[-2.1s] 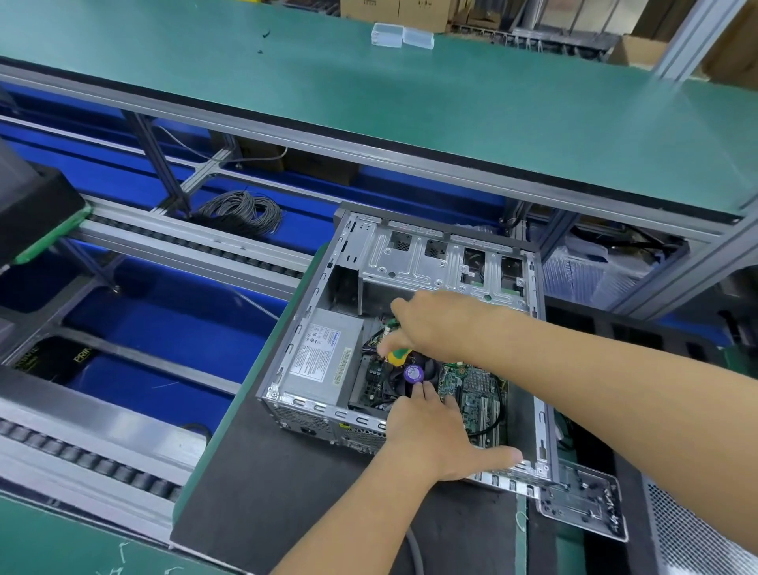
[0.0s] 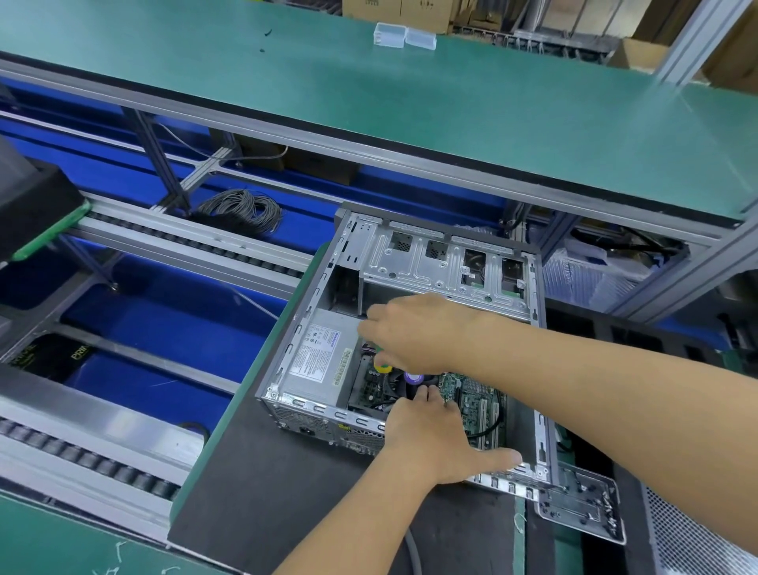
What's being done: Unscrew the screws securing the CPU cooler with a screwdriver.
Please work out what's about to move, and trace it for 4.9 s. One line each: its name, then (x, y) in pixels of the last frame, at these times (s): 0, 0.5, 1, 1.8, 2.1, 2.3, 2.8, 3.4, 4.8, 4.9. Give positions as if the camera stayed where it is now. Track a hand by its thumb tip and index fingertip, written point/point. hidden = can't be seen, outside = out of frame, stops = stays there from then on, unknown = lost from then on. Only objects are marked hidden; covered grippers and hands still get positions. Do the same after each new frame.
green and yellow screwdriver: hidden hidden (382, 355) (382, 343) (394, 338) (394, 340) (394, 340) (394, 344) (391, 335) (390, 339)
left hand: (512, 458)/(444, 394) (513, 458)/(444, 395) (515, 457)/(448, 397) (386, 359)/(390, 338) (411, 359)/(387, 340) (396, 359)/(406, 337) (395, 359)/(399, 334) (401, 358)/(403, 327) (400, 357)/(392, 324) (395, 357)/(396, 334)

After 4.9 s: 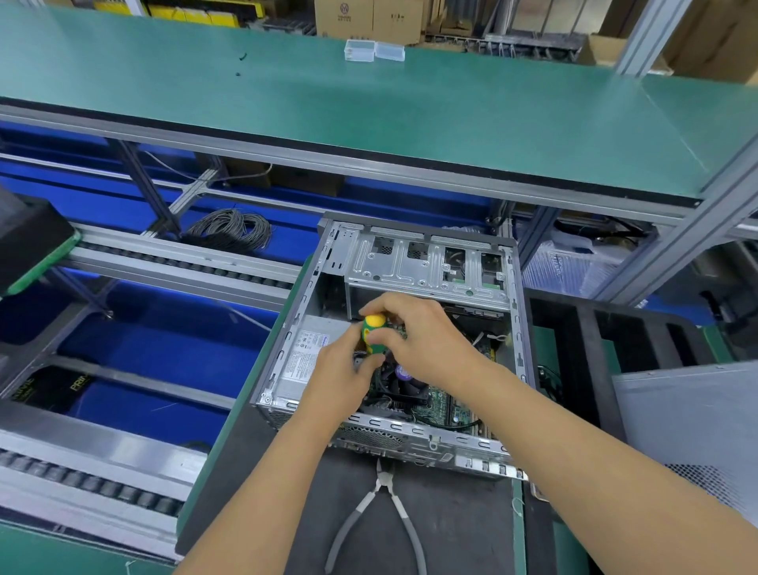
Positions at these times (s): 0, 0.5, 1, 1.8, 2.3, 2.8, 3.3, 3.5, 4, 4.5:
left hand: (382, 354)/(380, 332) (381, 356)/(380, 334) (383, 354)/(376, 339) (388, 357)/(376, 343) (382, 355)/(371, 345) (383, 358)/(379, 342) (378, 358)/(382, 328) (372, 357)/(365, 346) (374, 359)/(380, 331) (377, 358)/(381, 336)

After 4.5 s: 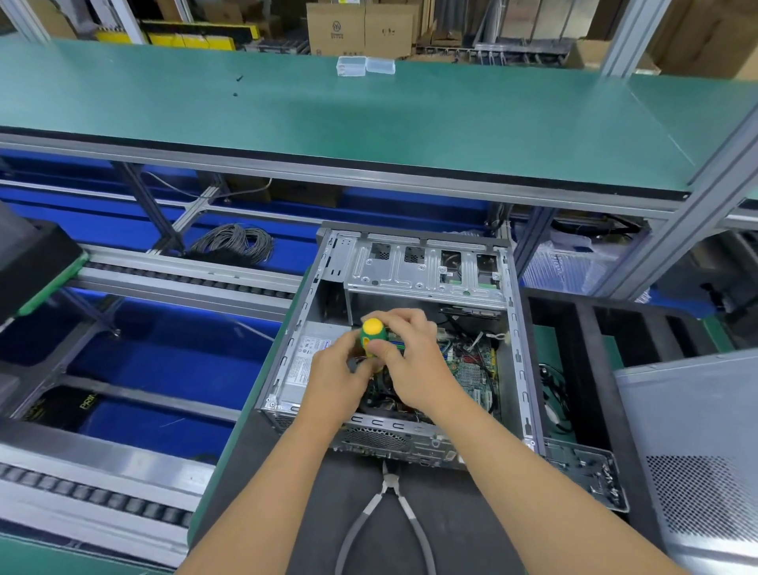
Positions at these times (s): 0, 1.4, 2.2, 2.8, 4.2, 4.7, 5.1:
left hand: (377, 359)/(380, 338) (379, 359)/(375, 332) (380, 360)/(365, 354) (387, 353)/(374, 344) (378, 360)/(366, 351) stops
right hand: (370, 341)/(363, 317) (364, 337)/(370, 318) (360, 337)/(370, 311) (431, 372)/(445, 351) (360, 345)/(356, 317) stops

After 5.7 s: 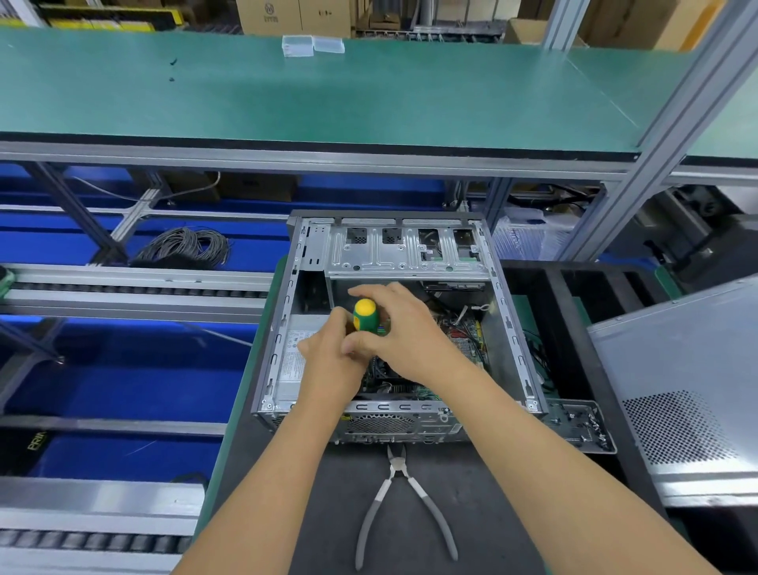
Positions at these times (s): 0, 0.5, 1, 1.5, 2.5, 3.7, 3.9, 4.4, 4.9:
green and yellow screwdriver: (366, 320) (370, 317) (362, 320) (316, 316) (322, 316) (337, 317) (351, 316) (399, 310) (409, 310)
CPU cooler with black fan and finned heatsink: (385, 373) (385, 373) (385, 373) (399, 354) (408, 345) (438, 323) (462, 326) (603, 336) (562, 356)
left hand: (362, 342)/(353, 339) (375, 342)/(360, 333) (366, 346)/(359, 331) (344, 313)/(319, 314) (350, 314)/(327, 317) (365, 321)/(343, 321) (377, 323)/(353, 325) (422, 319)/(402, 315) (430, 319)/(413, 317)
right hand: (341, 335)/(348, 294) (348, 330)/(356, 293) (345, 327)/(341, 293) (389, 387)/(385, 322) (392, 368)/(401, 311) (447, 301)/(432, 317) (478, 299)/(454, 311) (644, 314)/(591, 317) (570, 332)/(573, 353)

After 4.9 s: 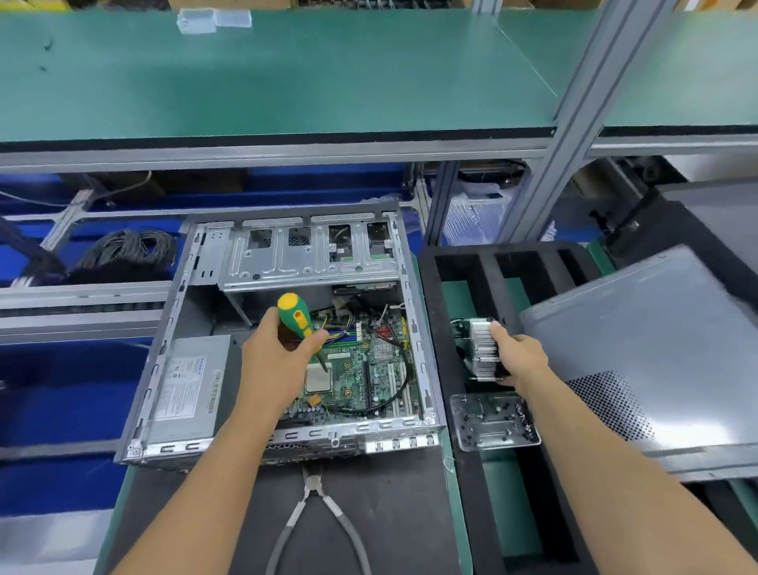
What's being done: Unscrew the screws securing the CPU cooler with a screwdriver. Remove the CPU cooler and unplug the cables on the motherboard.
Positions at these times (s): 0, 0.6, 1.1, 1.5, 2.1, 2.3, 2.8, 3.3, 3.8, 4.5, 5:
green and yellow screwdriver: (301, 324) (287, 331) (285, 324) (330, 335) (345, 356) (341, 362) (355, 375) (376, 501) (375, 491) (383, 489) (383, 489)
CPU cooler with black fan and finned heatsink: (484, 349) (475, 356) (468, 356) stops
left hand: (325, 331)/(306, 330) (308, 338)/(290, 335) (294, 336)/(282, 331) (329, 354)/(331, 326) (321, 364)/(325, 348) (318, 364)/(313, 357) (292, 345)/(301, 347) (297, 357)/(305, 357) (303, 363)/(312, 359) (313, 384)/(305, 366) (312, 382)/(317, 371)
right hand: (492, 323)/(500, 342) (503, 353)/(503, 347) (398, 282)/(393, 281) (304, 325)/(307, 316) (322, 369)/(335, 348) (320, 374)/(331, 362) (334, 392)/(340, 371) (374, 515)/(372, 493) (371, 479)/(373, 459) (324, 398)/(341, 373) (327, 395)/(337, 380)

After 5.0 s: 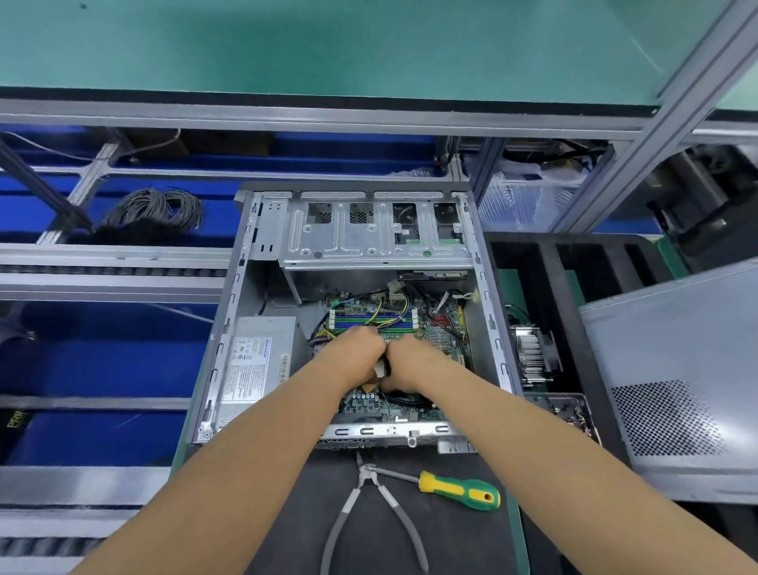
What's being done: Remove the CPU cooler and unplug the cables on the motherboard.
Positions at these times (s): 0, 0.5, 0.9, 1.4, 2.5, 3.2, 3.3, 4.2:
square silver CPU chip: (380, 369) (380, 369) (380, 369) (381, 363) (372, 335) (447, 357) (487, 347) (542, 495)
left hand: (368, 369)/(371, 357) (369, 365)/(371, 353) (371, 372)/(369, 347) (373, 372)/(372, 345) (371, 347)/(364, 328) (451, 361)/(444, 320) (475, 362)/(457, 302) (437, 366)/(426, 351)
right hand: (382, 383)/(392, 369) (383, 362)/(396, 357) (396, 331)/(395, 332) (403, 328)/(394, 329) (393, 332)/(394, 346) (437, 333)/(440, 314) (480, 320)/(484, 302) (535, 471)/(546, 466)

